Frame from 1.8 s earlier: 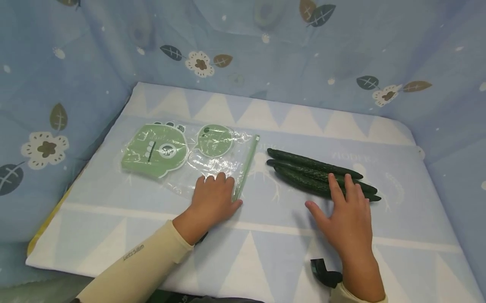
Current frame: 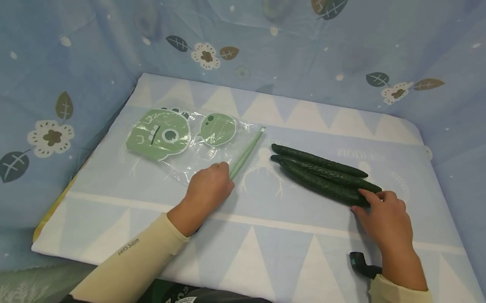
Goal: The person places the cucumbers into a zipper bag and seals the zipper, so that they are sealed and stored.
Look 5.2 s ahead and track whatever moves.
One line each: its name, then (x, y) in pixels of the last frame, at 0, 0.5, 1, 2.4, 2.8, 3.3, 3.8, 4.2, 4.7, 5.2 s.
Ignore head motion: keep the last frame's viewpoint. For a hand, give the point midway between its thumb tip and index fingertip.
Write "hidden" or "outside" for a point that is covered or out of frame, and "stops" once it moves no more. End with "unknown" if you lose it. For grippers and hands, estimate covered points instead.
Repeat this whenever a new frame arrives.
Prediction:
dark green cucumber: (320, 186) (320, 188) (320, 189) (273, 162) (258, 154) (247, 151) (236, 145) (231, 141) (221, 140) (218, 140)
right hand: (356, 200) (356, 207) (355, 210) (301, 174) (285, 166) (271, 160) (259, 156) (254, 155) (245, 149) (244, 150)

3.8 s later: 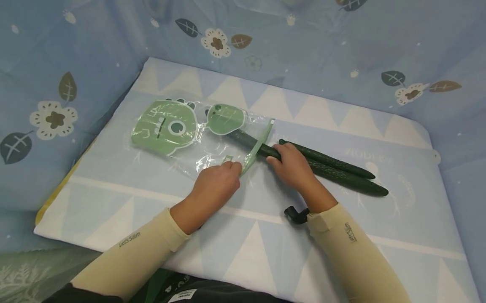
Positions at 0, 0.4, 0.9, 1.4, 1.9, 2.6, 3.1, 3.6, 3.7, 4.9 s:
dark green cucumber: (245, 139) (240, 134) (230, 133) (227, 132) (230, 134) (231, 131) (224, 131) (224, 131) (223, 130) (227, 126)
right hand: (268, 151) (263, 150) (253, 143) (252, 144) (262, 146) (262, 143) (256, 147) (260, 146) (260, 145) (267, 138)

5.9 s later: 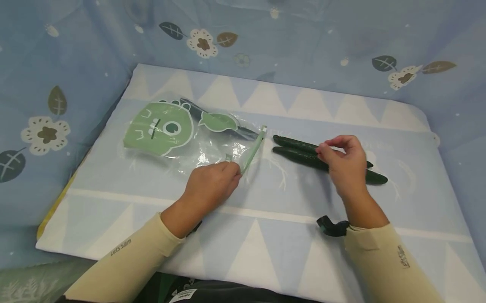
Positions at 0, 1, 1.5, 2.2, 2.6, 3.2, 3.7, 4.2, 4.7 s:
clear zipper bag with green dinosaur print: (194, 136) (192, 134) (193, 133) (193, 133) (192, 133) (189, 134) (187, 135) stops
dark green cucumber: (325, 165) (329, 166) (327, 167) (323, 172) (321, 170) (283, 161) (251, 154) (227, 148) (214, 142)
right hand: (324, 144) (364, 179) (365, 181) (352, 188) (354, 183) (318, 175) (285, 166) (260, 162) (250, 154)

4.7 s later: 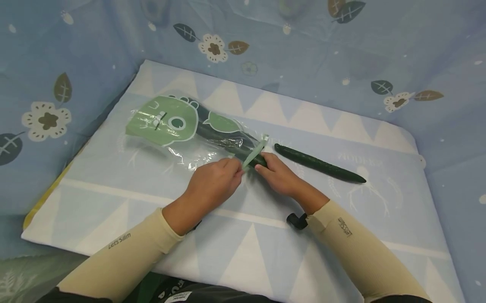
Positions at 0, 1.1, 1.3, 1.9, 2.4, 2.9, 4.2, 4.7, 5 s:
dark green cucumber: (224, 143) (213, 135) (213, 135) (214, 135) (217, 135) stops
dark green cucumber: (320, 165) (320, 165) (320, 165) (320, 165) (320, 165) (320, 165) (318, 164) (317, 168) (314, 175)
right hand: (254, 159) (234, 146) (234, 145) (235, 147) (249, 156) (260, 156) (347, 175) (344, 185) (340, 193)

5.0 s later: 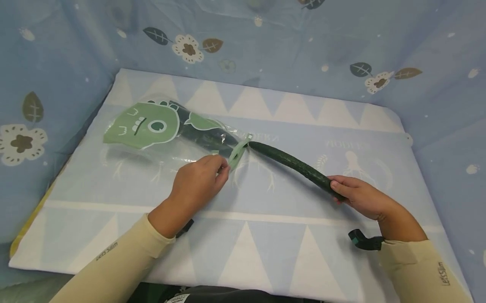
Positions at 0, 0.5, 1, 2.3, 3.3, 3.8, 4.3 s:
dark green cucumber: (300, 167) (296, 173) (302, 180) (219, 162) (219, 153) (198, 141) (189, 137)
right hand: (326, 182) (327, 193) (337, 201) (244, 172) (244, 166) (221, 158) (209, 151)

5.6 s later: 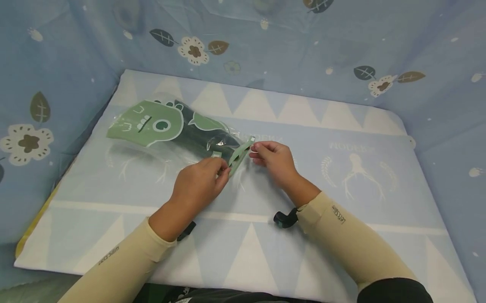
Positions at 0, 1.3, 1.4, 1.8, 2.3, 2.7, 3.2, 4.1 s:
clear zipper bag with green dinosaur print: (182, 133) (182, 138) (182, 137) (182, 137) (182, 139) (182, 141) (184, 145) (187, 147)
left hand: (222, 169) (222, 175) (222, 175) (222, 175) (222, 176) (223, 179) (222, 190) (223, 176)
right hand: (251, 146) (252, 141) (251, 142) (249, 141) (245, 139) (247, 133) (250, 125) (252, 124)

